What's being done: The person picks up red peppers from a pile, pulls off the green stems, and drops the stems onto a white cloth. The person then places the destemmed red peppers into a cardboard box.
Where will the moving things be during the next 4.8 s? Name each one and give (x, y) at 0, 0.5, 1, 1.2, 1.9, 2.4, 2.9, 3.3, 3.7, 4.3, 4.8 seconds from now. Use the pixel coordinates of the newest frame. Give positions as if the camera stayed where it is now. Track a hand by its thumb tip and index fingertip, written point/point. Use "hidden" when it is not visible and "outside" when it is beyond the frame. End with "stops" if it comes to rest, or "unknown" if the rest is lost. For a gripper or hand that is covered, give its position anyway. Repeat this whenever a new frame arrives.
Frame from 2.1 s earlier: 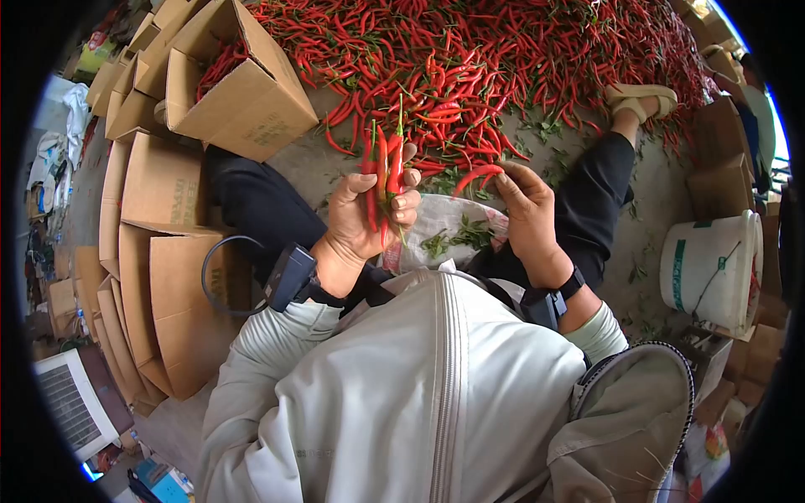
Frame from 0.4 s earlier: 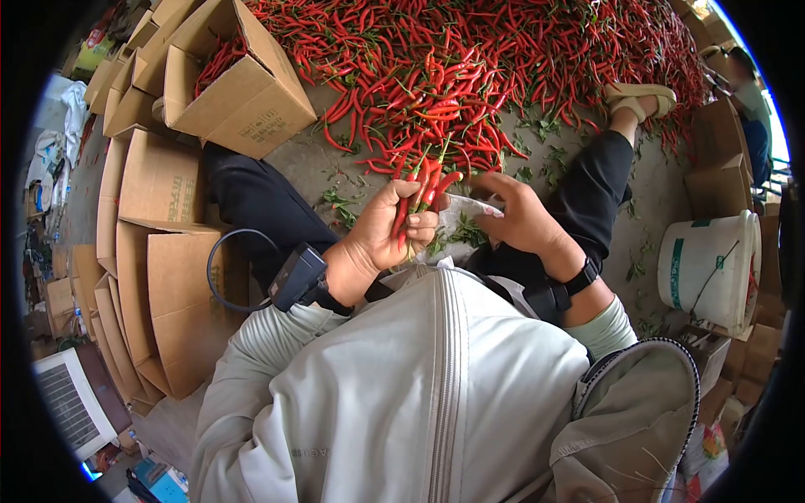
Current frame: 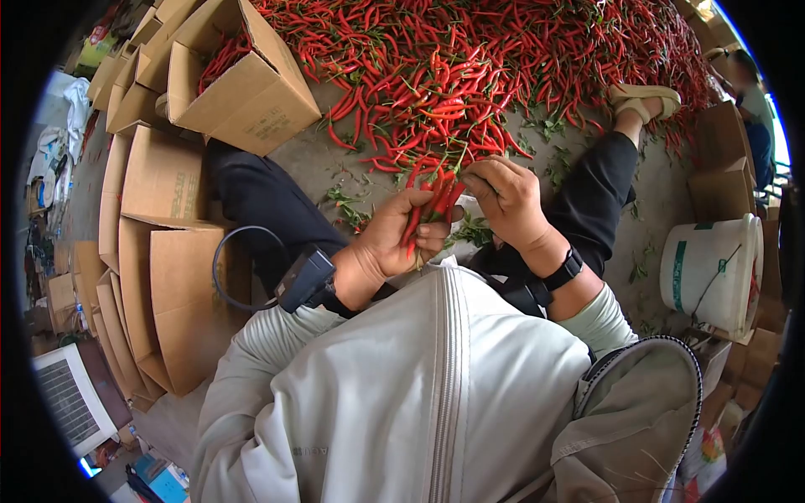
bunch of red peppers: (429, 201) (430, 202) (405, 182) (249, 53) hidden hidden hidden hidden hidden hidden hidden
curved red pepper: (454, 192) (459, 192) (439, 173) (279, 30) hidden hidden hidden hidden hidden hidden hidden
left hand: (426, 190)/(456, 194) (429, 192)/(455, 192) (406, 183)/(429, 175) (252, 46)/(277, 37) (194, 51)/(194, 49) (370, 153)/(373, 148) (413, 109)/(411, 94) (436, 98)/(423, 86) (407, 80)/(401, 76) (419, 100)/(412, 90) (404, 105)/(401, 90)
right hand: (466, 182)/(468, 172) (476, 180)/(471, 171) (472, 179)/(467, 169) (482, 179)/(478, 170) (481, 175)/(477, 167) (472, 168)/(473, 166) (447, 114)/(443, 103) (479, 106)/(473, 92) (462, 113)/(461, 102) (483, 74)/(468, 62) (491, 95)/(495, 80)

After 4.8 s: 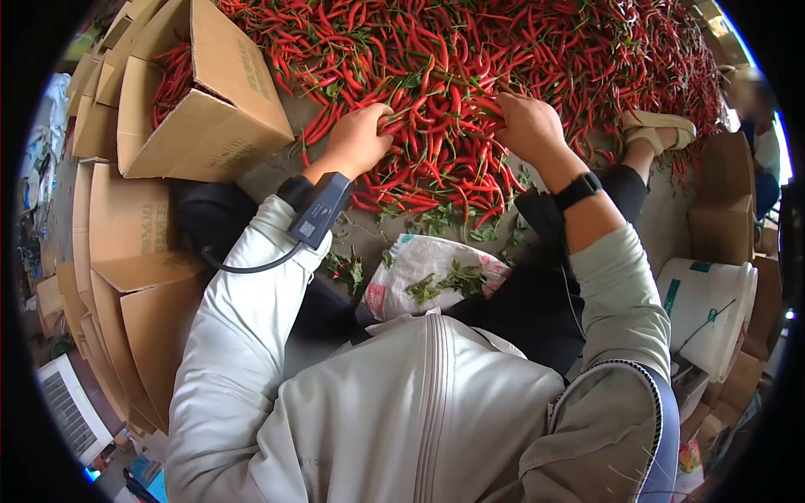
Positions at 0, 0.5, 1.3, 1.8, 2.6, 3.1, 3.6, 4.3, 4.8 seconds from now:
bunch of red peppers: (387, 122) (385, 160) (459, 188) (421, 209) (118, 79) hidden hidden hidden hidden
left hand: (389, 138)/(387, 117) (405, 134)/(407, 133) (469, 206)/(466, 180) (410, 190)/(430, 172) (115, 56)/(134, 48) (239, 113)/(240, 82) (419, 215)/(424, 202) (396, 218)/(401, 203) (414, 213)/(417, 208)
right hand: (496, 130)/(502, 111) (497, 171)/(480, 163) (515, 188)/(467, 166) (488, 208)/(474, 193) (478, 250)/(473, 247) (501, 208)/(498, 200) (462, 201)/(471, 190) (457, 229)/(457, 223) (478, 225)/(476, 216)

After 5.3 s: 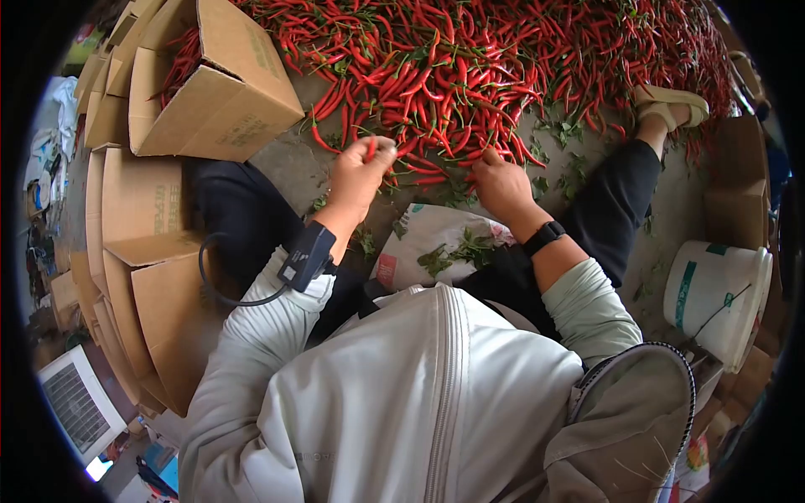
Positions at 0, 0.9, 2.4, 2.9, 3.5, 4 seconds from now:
bunch of red peppers: (374, 152) (403, 174) (435, 146) (461, 188) (438, 202) (410, 192)
left hand: (391, 150)/(392, 148) (412, 179)/(412, 169) (451, 152)/(450, 146) (485, 197)/(478, 179) (439, 188)/(452, 183) (427, 185)/(431, 168)
right hand: (483, 182)/(481, 174) (508, 187)/(509, 176) (520, 159)/(501, 149) (531, 167)/(474, 159) (501, 182)/(455, 158) (495, 184)/(445, 158)

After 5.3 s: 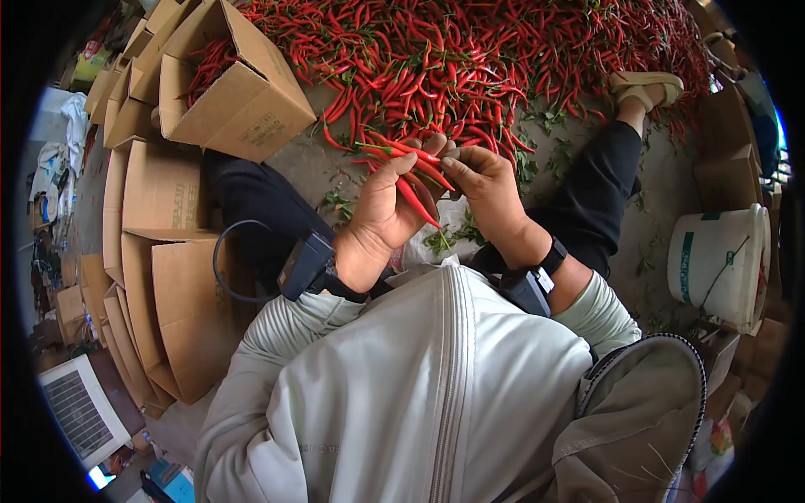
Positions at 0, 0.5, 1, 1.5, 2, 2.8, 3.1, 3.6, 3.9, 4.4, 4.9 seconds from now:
bunch of red peppers: (411, 174) (414, 177) (408, 180) (403, 180) (404, 184) (396, 186) (400, 188) (410, 190) (419, 202) (426, 214) (401, 223)
dark red pepper: hidden hidden hidden hidden hidden (428, 165) (502, 154) (556, 193) (581, 213) hidden hidden
single red pepper: hidden hidden hidden hidden hidden hidden hidden (444, 162) (577, 158) hidden hidden
left hand: (411, 152)/(441, 141) (401, 148)/(414, 145) (390, 150)/(406, 145) (378, 148)/(395, 143) (399, 160)/(407, 156) (378, 145)/(396, 152) (380, 150)/(394, 153) (395, 154)/(410, 158) (430, 165)/(433, 176) (439, 183)/(440, 193) (411, 190)/(412, 195)
right hand: (445, 160)/(442, 164) (444, 172)/(440, 165) (447, 173)/(435, 178) (424, 191)/(418, 170) (415, 199)/(415, 177) (453, 167)/(463, 164) (533, 120)/(529, 130) (474, 172)/(476, 168) (605, 164)/(597, 161) (778, 244)/(780, 248) (512, 219)/(508, 205)

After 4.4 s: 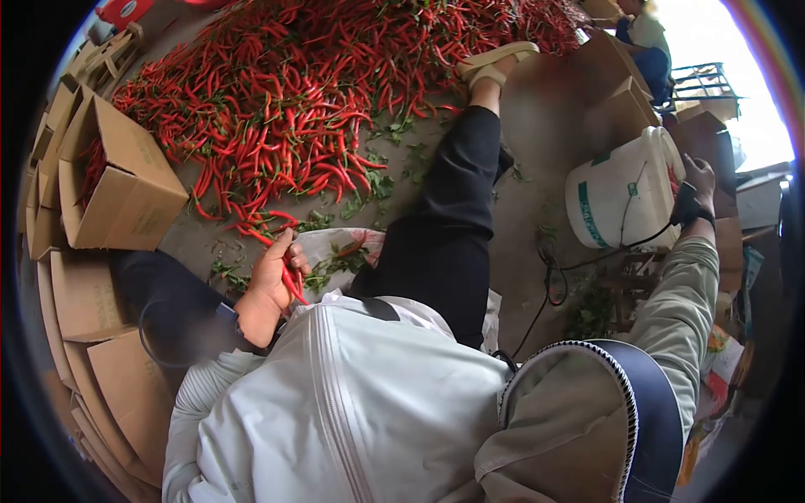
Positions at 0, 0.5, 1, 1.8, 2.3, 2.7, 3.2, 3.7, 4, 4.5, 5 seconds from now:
bunch of red peppers: (284, 262) (269, 275) (259, 279) (246, 270) (73, 196) hidden hidden hidden hidden hidden hidden
red pepper with green stem: hidden hidden hidden hidden hidden hidden hidden hidden hidden (352, 162) (310, 206)
left hand: (287, 229)/(291, 238) (269, 243)/(272, 247) (261, 250)/(261, 253) (256, 248)/(250, 228) (63, 164)/(68, 168) (79, 193)/(76, 179) (266, 247)/(268, 237) (285, 226)/(288, 213) (283, 227)/(286, 215) (278, 205)/(278, 198) (295, 211)/(295, 210)
right hand: (686, 153)/(690, 155) (361, 242)/(355, 229) (357, 242)/(353, 236) (292, 264)/(279, 230) (309, 254)/(299, 234) (333, 210)/(335, 209) (325, 205)/(311, 176) (354, 202)/(345, 196) (329, 184)/(344, 175) (352, 172)/(359, 173) (306, 207)/(292, 189)

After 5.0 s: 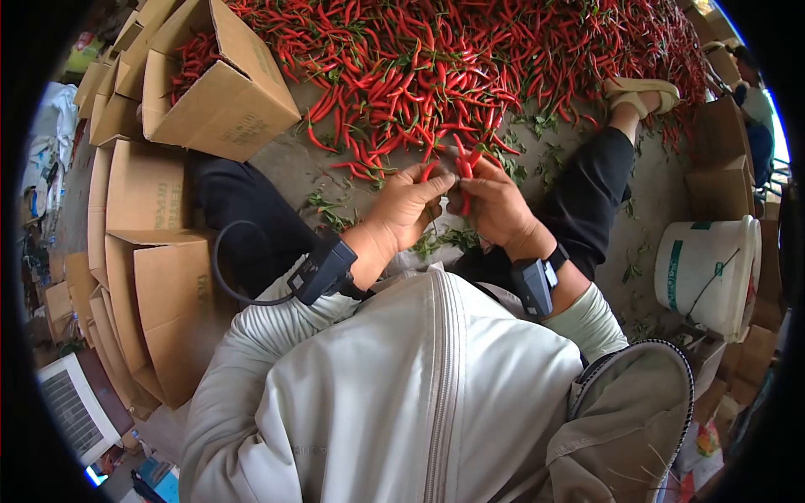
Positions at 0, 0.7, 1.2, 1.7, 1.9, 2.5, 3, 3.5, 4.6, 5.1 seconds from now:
small bunch of red peppers: (426, 175) (402, 186) (395, 192) (392, 188) (387, 186) (400, 189) (398, 198) (384, 195) (407, 185) (452, 157)
red pepper with green stem: (465, 176) (474, 194) (474, 198) (458, 201) (456, 193) (459, 199) (462, 197) (458, 192) hidden hidden
left hand: (448, 176)/(446, 173) (402, 175)/(401, 175) (382, 168)/(407, 168) (380, 160)/(389, 165) (400, 175)/(399, 177) (414, 186)/(414, 187) (390, 172)/(399, 185) (378, 167)/(390, 180) (420, 182)/(420, 187) (466, 164)/(444, 164)
right hand: (462, 176)/(449, 151) (459, 196)/(454, 191) (461, 194)/(453, 186) (457, 198)/(446, 186) (455, 200)/(443, 187) (445, 206)/(438, 197) (462, 198)/(451, 196) (467, 191)/(456, 182) (498, 164)/(506, 158) (497, 151)/(499, 145)

